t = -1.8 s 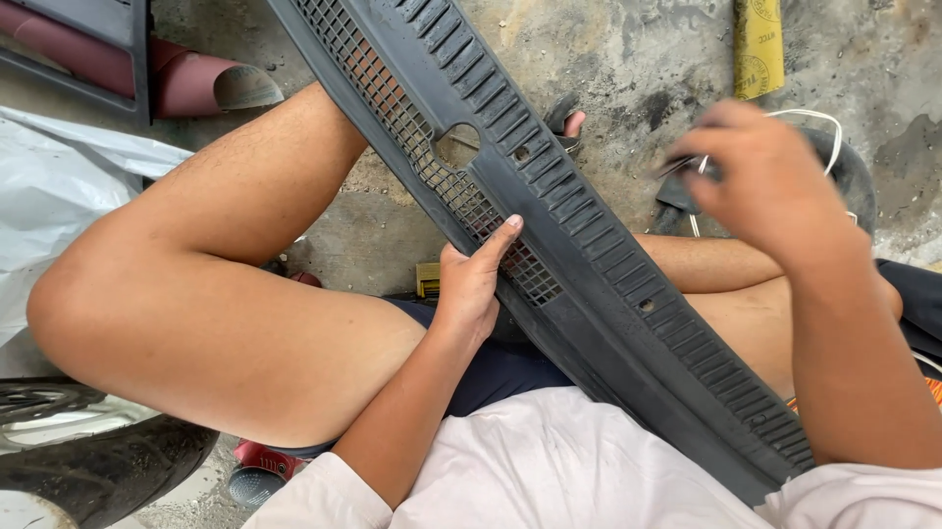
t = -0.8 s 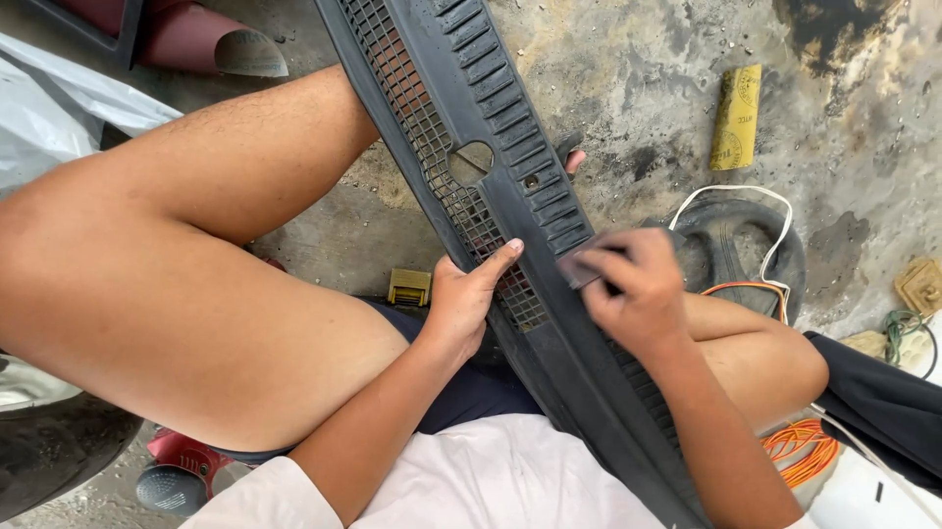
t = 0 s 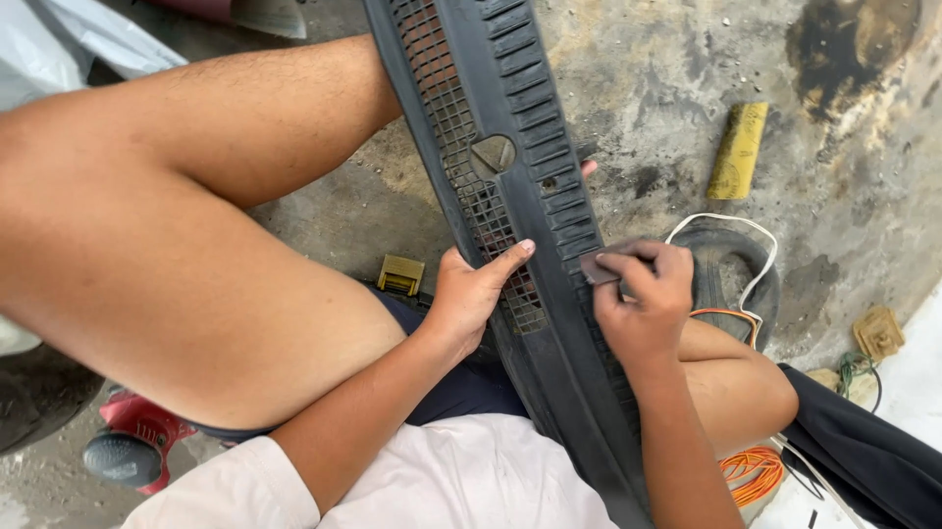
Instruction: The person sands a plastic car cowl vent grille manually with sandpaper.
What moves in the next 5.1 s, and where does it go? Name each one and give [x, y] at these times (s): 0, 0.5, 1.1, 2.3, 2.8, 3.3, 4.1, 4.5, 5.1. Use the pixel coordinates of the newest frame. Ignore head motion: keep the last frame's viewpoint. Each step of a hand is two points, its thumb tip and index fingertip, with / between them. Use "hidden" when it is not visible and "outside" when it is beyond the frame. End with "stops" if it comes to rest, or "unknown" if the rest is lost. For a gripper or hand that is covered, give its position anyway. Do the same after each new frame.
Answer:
small folded sandpaper piece: [603, 264] [588, 271] [629, 256] [589, 261] [607, 256] [626, 273] [592, 265] [607, 261] [725, 258]
left hand: [543, 242]/[517, 245] [549, 239]/[522, 249] [524, 250]/[523, 248] [526, 249]/[526, 247] [527, 251]/[525, 249] [530, 249]/[523, 245] [539, 242]/[522, 241] [545, 241]/[517, 238] [520, 230]/[513, 229]
right hand: [605, 269]/[583, 267] [604, 267]/[583, 266] [651, 267]/[631, 243] [620, 268]/[598, 249] [625, 271]/[601, 253] [653, 278]/[628, 254] [620, 268]/[585, 261] [625, 262]/[592, 256] [707, 263]/[704, 240]

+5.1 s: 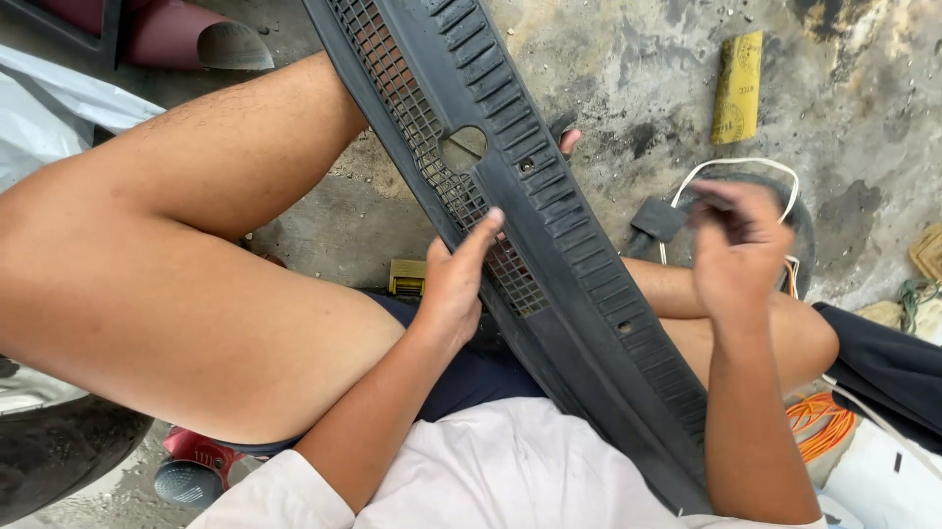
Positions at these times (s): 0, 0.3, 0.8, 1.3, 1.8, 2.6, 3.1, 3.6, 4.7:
black plastic cowl vent grille: [502, 179] [512, 190] [553, 236] [555, 230] [555, 230] [542, 229] [544, 231] stops
small folded sandpaper piece: [709, 201] [641, 236] [626, 295] [662, 269] [627, 274] [619, 271] [614, 262] [650, 260] [659, 254]
left hand: [493, 217]/[491, 217] [498, 215]/[476, 202] [567, 258]/[516, 219] [562, 256]/[513, 214] [560, 255]/[513, 213] [544, 259]/[507, 230] [551, 257]/[506, 225] [551, 254]/[519, 221] [537, 260]/[533, 238]
right hand: [694, 210]/[684, 188] [642, 230]/[633, 215] [624, 299]/[616, 279] [675, 273]/[691, 252] [622, 269]/[626, 262] [608, 268]/[622, 267] [602, 264]/[619, 263] [629, 260]/[648, 259] [670, 267]/[658, 243]

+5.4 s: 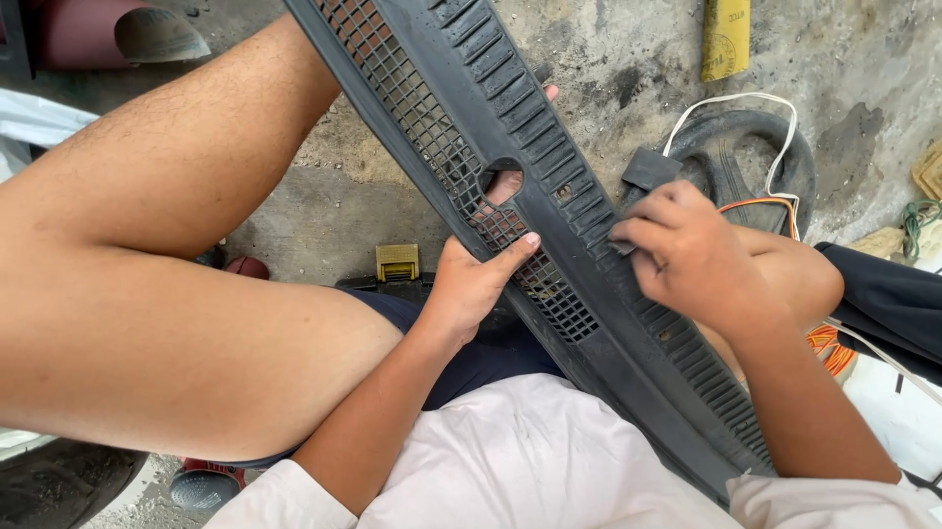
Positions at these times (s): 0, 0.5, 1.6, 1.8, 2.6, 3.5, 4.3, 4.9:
small folded sandpaper piece: [624, 242] [618, 261] [633, 245] [640, 238] [664, 238] [694, 231] [627, 248] [588, 163]
left hand: [539, 240]/[509, 213] [538, 239]/[516, 216] [539, 241]/[519, 216] [537, 239]/[512, 212] [533, 242]/[503, 209] [526, 232]/[492, 207] [523, 222]/[494, 205] [514, 221]/[489, 205]
right hand: [636, 237]/[616, 246] [635, 249]/[618, 249] [631, 244]/[613, 246] [631, 239]/[609, 244] [663, 241]/[645, 233] [679, 241]/[673, 224] [635, 257]/[613, 231] [607, 189]/[586, 162]

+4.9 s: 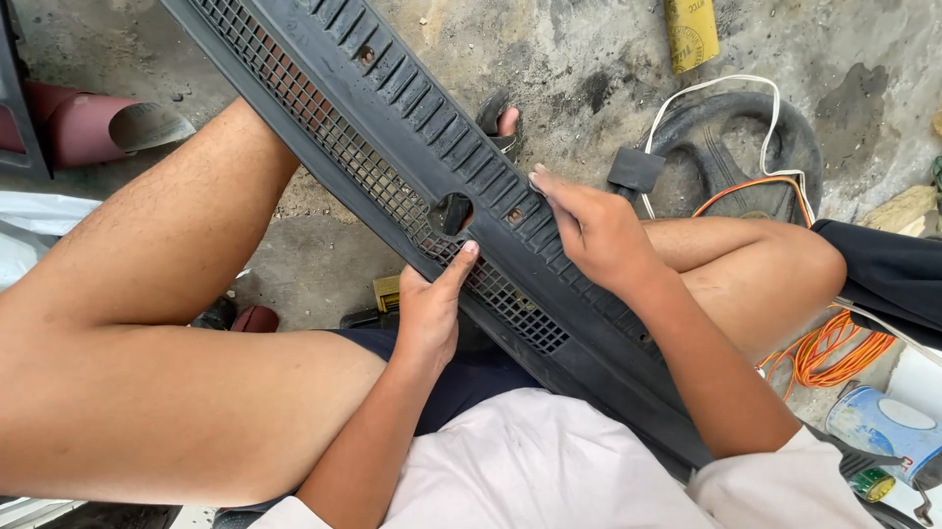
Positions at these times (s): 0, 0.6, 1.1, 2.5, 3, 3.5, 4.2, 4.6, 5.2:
small folded sandpaper piece: [539, 182] [573, 266] [583, 246] [584, 243] [563, 249] [562, 251] [574, 243] [559, 259] [567, 252]
left hand: [481, 246]/[460, 232] [484, 247]/[459, 224] [485, 245]/[468, 229] [492, 233]/[477, 221] [481, 242]/[468, 228] [480, 242]/[470, 231] [480, 238]/[467, 221] stops
right hand: [561, 203]/[536, 181] [586, 258]/[553, 258] [593, 241]/[562, 245] [590, 258]/[554, 259] [580, 238]/[543, 255] [578, 235]/[543, 256] [578, 236]/[551, 255] stops

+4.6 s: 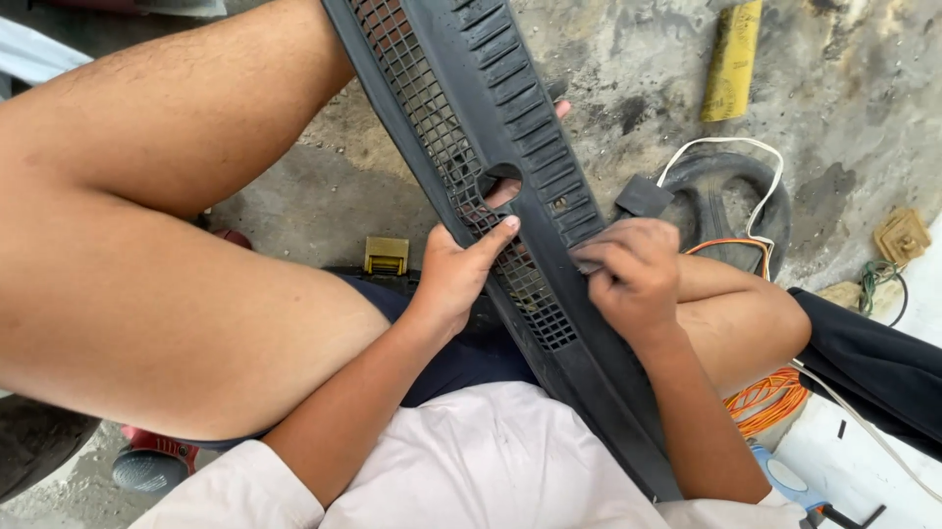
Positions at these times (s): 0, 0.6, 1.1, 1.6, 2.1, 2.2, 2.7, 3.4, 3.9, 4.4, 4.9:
small folded sandpaper piece: [590, 260] [601, 255] [598, 266] [592, 267] [586, 272] [599, 259] [614, 251] [591, 256] [610, 257] [617, 255] [618, 252]
left hand: [527, 215]/[510, 201] [524, 217]/[508, 198] [531, 218]/[515, 202] [526, 219]/[508, 202] [528, 219]/[506, 204] [526, 222]/[506, 208] [515, 234]/[519, 206] [514, 235]/[518, 222] [518, 231]/[521, 203] [516, 230]/[521, 208] [529, 222]/[516, 207]
right hand: [615, 240]/[578, 257] [621, 240]/[584, 256] [625, 246]/[586, 255] [617, 245]/[586, 254] [613, 253]/[583, 256] [624, 253]/[594, 251] [638, 265]/[606, 247] [610, 266]/[586, 254] [620, 268]/[595, 250] [627, 263]/[604, 245] [625, 252]/[602, 243]

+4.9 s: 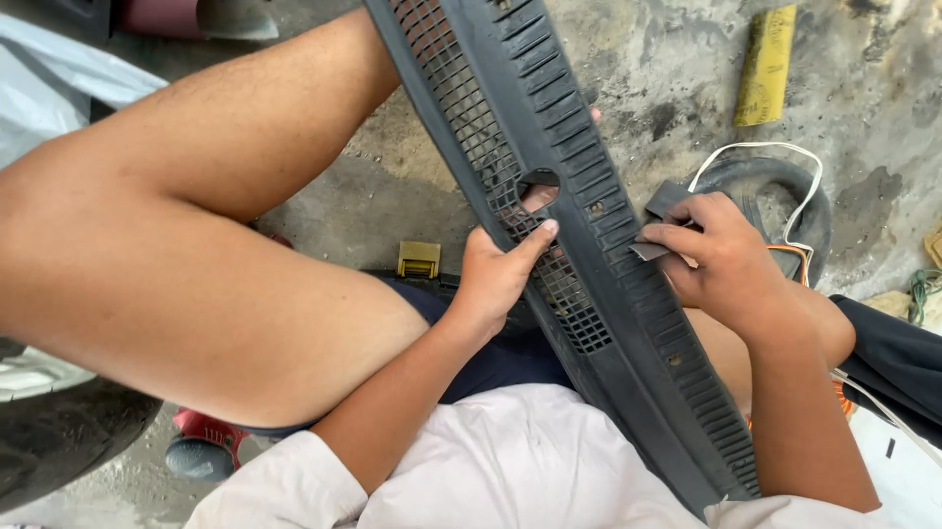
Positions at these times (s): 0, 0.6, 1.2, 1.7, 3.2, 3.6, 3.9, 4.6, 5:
small folded sandpaper piece: [651, 250] [604, 277] [645, 247] [644, 239] [672, 257] [619, 249] [618, 245] [644, 236] [629, 243]
right hand: [657, 251]/[634, 240] [629, 265]/[607, 255] [649, 233]/[628, 236] [652, 235]/[618, 229] [651, 263]/[693, 249] [617, 260]/[608, 259] [616, 253]/[600, 242] [641, 246]/[618, 232] [619, 252]/[600, 236]

